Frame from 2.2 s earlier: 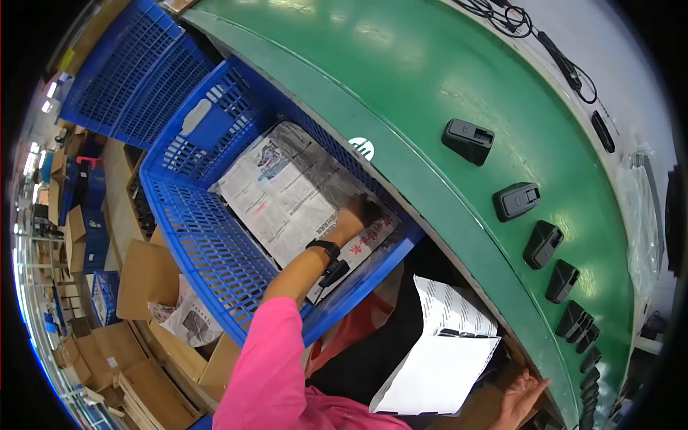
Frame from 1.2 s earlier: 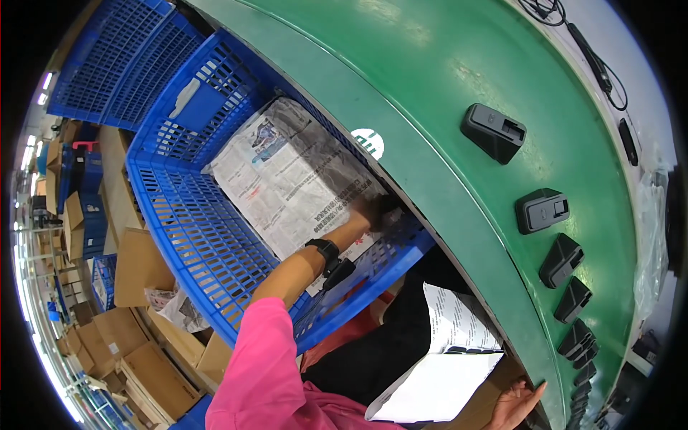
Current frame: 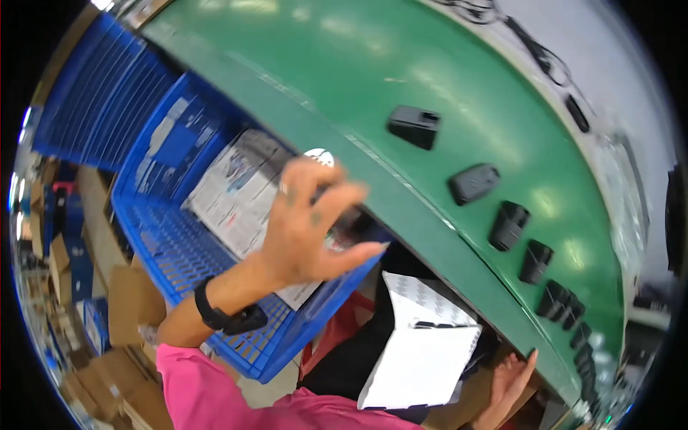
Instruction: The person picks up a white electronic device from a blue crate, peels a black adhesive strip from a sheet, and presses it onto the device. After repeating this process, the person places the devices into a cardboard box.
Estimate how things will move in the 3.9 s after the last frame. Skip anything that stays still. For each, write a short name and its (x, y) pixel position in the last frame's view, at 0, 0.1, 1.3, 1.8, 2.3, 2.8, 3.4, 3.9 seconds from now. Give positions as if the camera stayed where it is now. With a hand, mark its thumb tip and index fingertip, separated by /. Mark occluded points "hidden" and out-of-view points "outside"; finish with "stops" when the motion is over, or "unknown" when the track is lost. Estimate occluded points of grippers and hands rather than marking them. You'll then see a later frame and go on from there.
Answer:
black device with white base: (414, 126) (414, 126) hidden (542, 219) (334, 357) (351, 369) (352, 359) (353, 351)
sheets of black adhesive strips: (421, 346) (421, 346) (421, 346) (413, 348) (407, 343) (416, 355) outside (412, 381)
black plastic device: (474, 183) (474, 183) (579, 269) (586, 297) stops
left hand: (371, 246)/(355, 191) (436, 203)/(445, 103) (553, 265)/(569, 240) (549, 248)/(559, 216) (362, 385)/(359, 353) (367, 389)/(365, 363) outside/(409, 416) (376, 361)/(373, 351)
right hand: (537, 353)/(525, 349) (531, 350)/(521, 347) (572, 291)/(592, 285) (463, 384)/(465, 373) (426, 394)/(449, 376) (417, 411)/(426, 410) outside (454, 383)/(488, 358)

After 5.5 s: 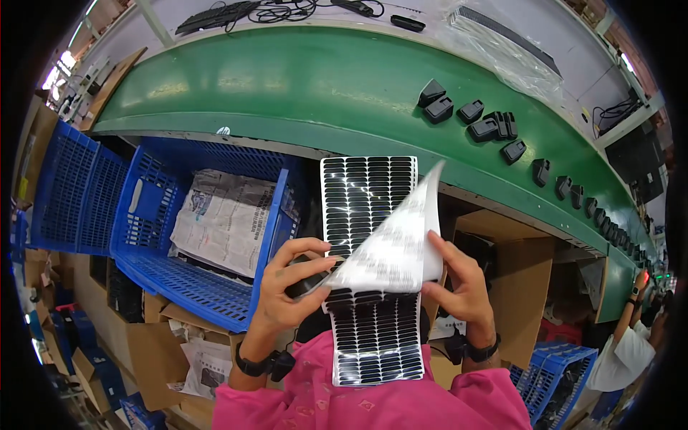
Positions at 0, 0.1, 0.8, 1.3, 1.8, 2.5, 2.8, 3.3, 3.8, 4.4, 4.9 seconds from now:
black device with white base: (307, 283) (305, 285) (300, 331) (284, 315) (304, 261) (312, 328) (290, 360) (365, 281) (376, 271) (390, 267) (398, 265)
sheets of black adhesive strips: (374, 271) (378, 271) (378, 271) (379, 276) (379, 273) (388, 301) (395, 332) (383, 289) (384, 280) (385, 258) (385, 258)
left hand: (325, 288)/(320, 235) (328, 300)/(310, 236) (320, 357)/(341, 312) (304, 328)/(313, 302) (318, 249)/(330, 225) (333, 354)/(338, 285) (324, 383)/(322, 317) (370, 261)/(379, 248) (382, 281)/(382, 244) (396, 269)/(396, 244) (404, 273)/(401, 248)
right hand: (423, 289)/(429, 236) (422, 295)/(427, 246) (427, 320)/(424, 271) (433, 333)/(439, 325) (414, 242)/(418, 219) (432, 310)/(434, 281) (441, 337)/(446, 317) (418, 238)/(440, 209) (405, 237)/(416, 225) (414, 252)/(416, 251) (417, 255)/(419, 251)

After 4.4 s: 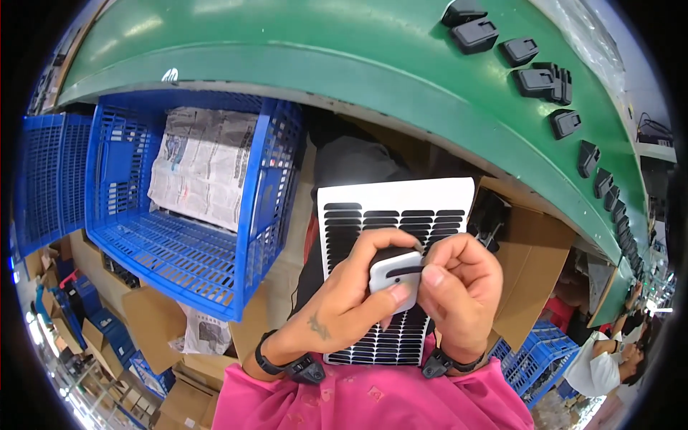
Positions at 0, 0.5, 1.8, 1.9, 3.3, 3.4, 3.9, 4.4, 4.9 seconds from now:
black device with white base: (394, 279) (405, 276) (381, 304) (377, 302) (245, 255) (258, 267) (393, 303) stops
sheets of black adhesive strips: (389, 253) (389, 253) (389, 253) (389, 253) (377, 282) (393, 302) stops
left hand: (402, 287)/(406, 243) (412, 293)/(412, 248) (387, 329)/(386, 270) (386, 324)/(388, 272) (228, 272)/(248, 223) (253, 283)/(258, 230) (402, 322)/(393, 267) (408, 324)/(396, 271) (409, 323)/(394, 268)
right hand: (430, 272)/(432, 267) (434, 275)/(437, 267) (405, 308)/(412, 292) (401, 307)/(407, 290) (367, 249)/(375, 243) (386, 269)/(395, 262) (429, 323)/(434, 312) (431, 317)/(435, 305) (430, 311)/(435, 300)

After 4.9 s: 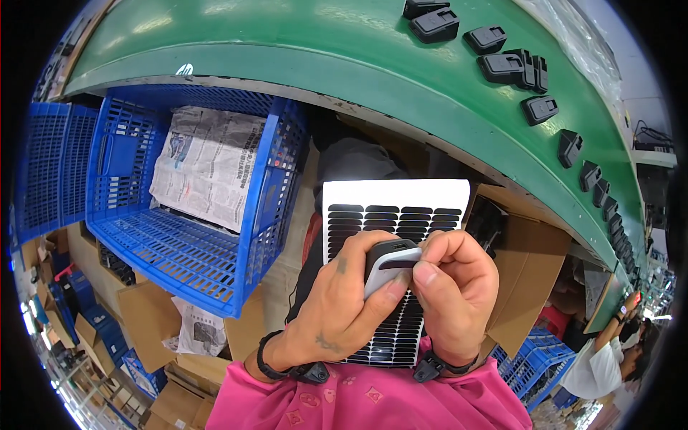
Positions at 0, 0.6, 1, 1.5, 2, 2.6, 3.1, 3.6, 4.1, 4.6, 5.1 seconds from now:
black device with white base: (391, 267) (390, 268) (371, 260) (347, 240) (351, 237) (361, 247) (338, 312) (307, 302) (310, 306) (375, 323) (379, 332)
left hand: (404, 284)/(388, 235) (401, 282)/(387, 237) (366, 253)/(375, 231) (309, 205)/(367, 216) (320, 220)/(358, 203) (359, 283)/(357, 215) (276, 292)/(372, 273) (234, 258)/(345, 281) (238, 269)/(353, 286) (388, 341)/(385, 279) (394, 351)/(387, 290)
right hand: (423, 267)/(427, 258) (416, 262)/(422, 254) (408, 232)/(388, 228) (390, 204)/(363, 210) (370, 224)/(375, 204) (385, 242)/(394, 237) (414, 250)/(421, 250) (414, 257)/(421, 250) (422, 267)/(425, 264) (418, 341)/(426, 333) (411, 342)/(423, 335)

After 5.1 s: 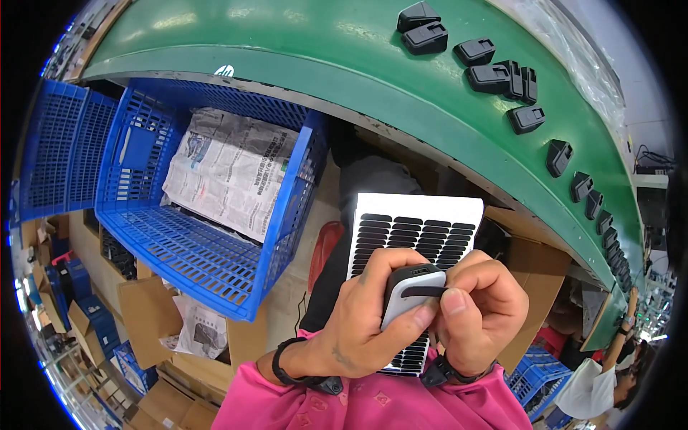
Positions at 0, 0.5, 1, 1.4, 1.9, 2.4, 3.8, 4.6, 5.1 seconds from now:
black device with white base: (413, 295) (413, 296) (410, 297) (407, 298) (403, 297) (407, 300) (387, 281) (312, 151) (313, 157)
left hand: (426, 310)/(419, 259) (430, 312)/(419, 263) (408, 314)/(414, 262) (402, 317)/(410, 264) (392, 300)/(404, 257) (391, 284)/(411, 259) (341, 251)/(397, 243) (310, 157)/(305, 153) (311, 160)/(309, 150)
right hand: (444, 294)/(452, 290) (441, 296)/(450, 290) (430, 297)/(446, 295) (426, 295)/(442, 292) (437, 286)/(447, 291) (433, 271)/(436, 279) (424, 284)/(420, 278) (570, 232)/(556, 232) (570, 232)/(557, 232)

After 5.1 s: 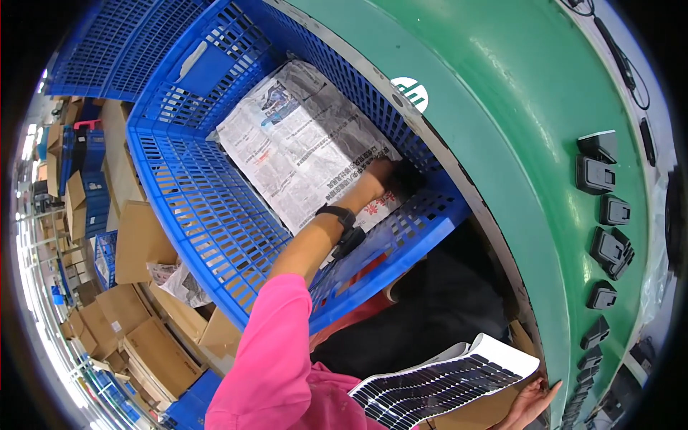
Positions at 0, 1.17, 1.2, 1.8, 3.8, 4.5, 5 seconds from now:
black plastic device: (598, 146) (585, 139) (583, 134) (577, 153) stops
black plastic device: (602, 296) (602, 296) (602, 296) (589, 278) hidden hidden hidden
black plastic device: (596, 332) (596, 332) (596, 332) (594, 297) hidden hidden hidden
left hand: (397, 178)/(399, 166) (593, 158)/(588, 110) (589, 150)/(584, 106) (569, 195)/(572, 152) (436, 280)/(448, 258) (593, 255)/(591, 217) (310, 348)/(304, 339)
right hand: (560, 381)/(552, 373) (567, 353)/(581, 348) (578, 338)/(591, 333) (582, 284)/(596, 284) (413, 368)/(419, 368) (597, 281)/(615, 270) (616, 181)/(613, 189)

